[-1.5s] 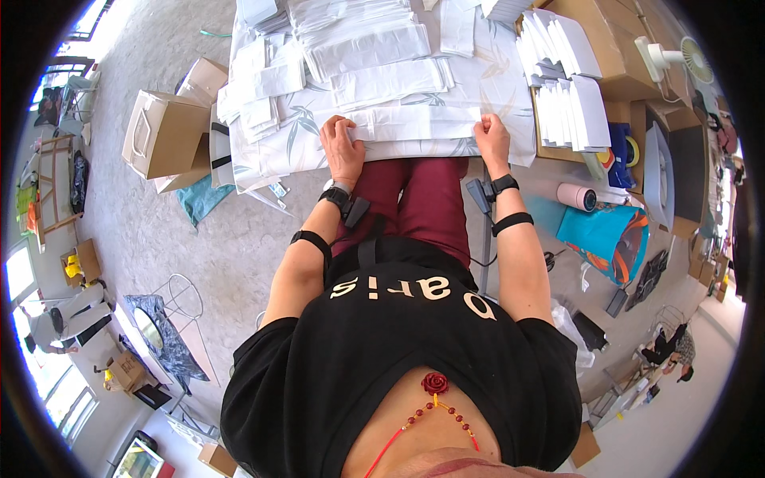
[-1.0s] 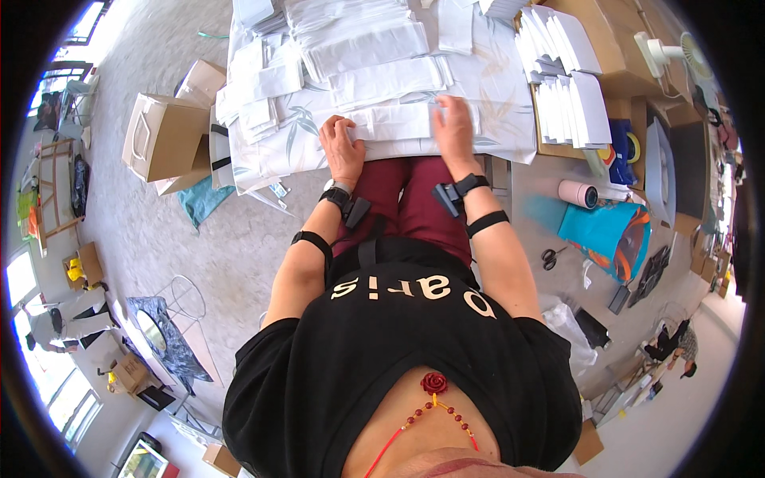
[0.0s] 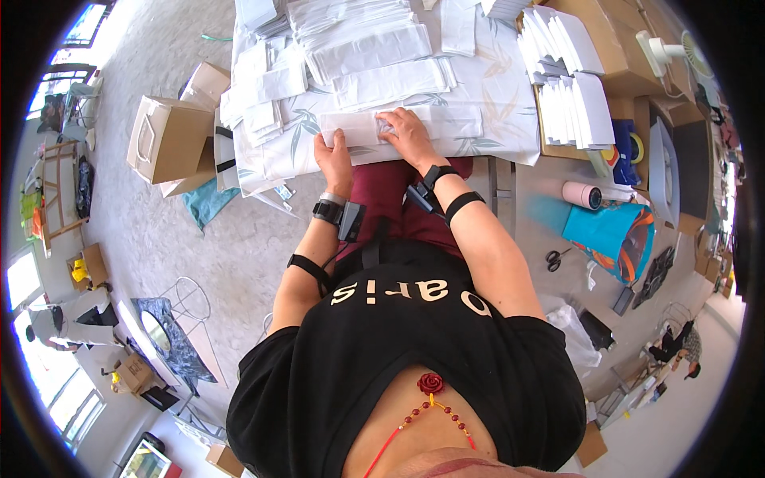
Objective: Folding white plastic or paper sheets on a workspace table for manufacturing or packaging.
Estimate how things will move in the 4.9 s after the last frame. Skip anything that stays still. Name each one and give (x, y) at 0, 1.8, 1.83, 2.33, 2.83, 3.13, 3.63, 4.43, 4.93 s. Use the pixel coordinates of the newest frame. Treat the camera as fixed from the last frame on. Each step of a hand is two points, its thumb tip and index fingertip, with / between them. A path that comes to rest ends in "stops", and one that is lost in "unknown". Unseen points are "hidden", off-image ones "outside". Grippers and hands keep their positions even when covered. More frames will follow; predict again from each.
white plastic sheet strip: (403, 123) (423, 122) (423, 122) (424, 122) (435, 122) (446, 121) (449, 122) (429, 122) (432, 122)
thin white plastic sheet strip: (390, 82) (390, 82) (390, 82) (390, 82) (390, 82) (387, 84) (388, 83) (368, 75) (395, 76)
left hand: (338, 129)/(335, 128) (389, 126)/(376, 108) (396, 130)/(379, 106) (416, 156)/(404, 118) (396, 113)/(399, 101) (423, 87)/(423, 81) (424, 81)/(420, 80) (354, 62)/(360, 64) (396, 67)/(394, 65)
right hand: (381, 136)/(378, 116) (427, 124)/(435, 111) (427, 125)/(435, 111) (431, 121)/(434, 111) (411, 128)/(410, 121) stops

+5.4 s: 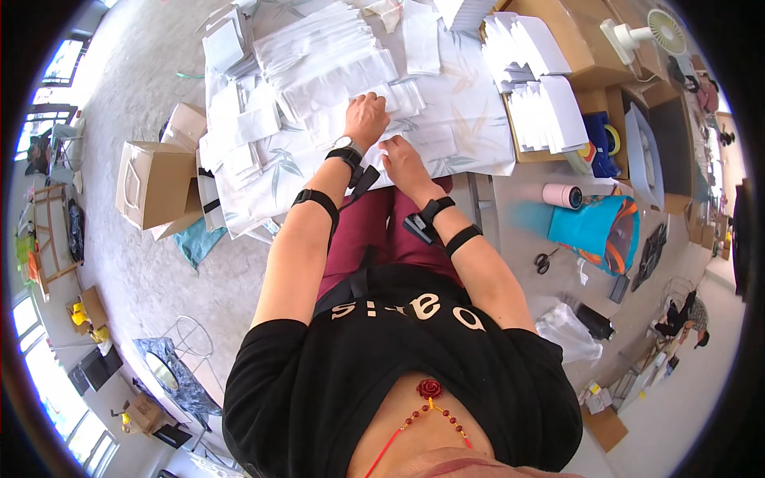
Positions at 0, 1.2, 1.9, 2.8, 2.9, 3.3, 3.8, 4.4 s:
thin white plastic sheet strip: (362, 105) (247, 96) (346, 150) (346, 156) stops
left hand: (385, 113)/(381, 108) (243, 119)/(242, 116) (347, 160)/(345, 156) (346, 163)/(343, 159) (346, 164)/(343, 159) (343, 166)/(341, 163) (319, 162)/(317, 160) (301, 171)/(304, 169)
right hand: (384, 155)/(380, 145) (375, 133)/(372, 123) (357, 158)/(355, 152) (354, 161)/(352, 155) (354, 161)/(353, 156) (353, 161)/(354, 157) (369, 157)/(370, 155) (375, 157)/(391, 139)

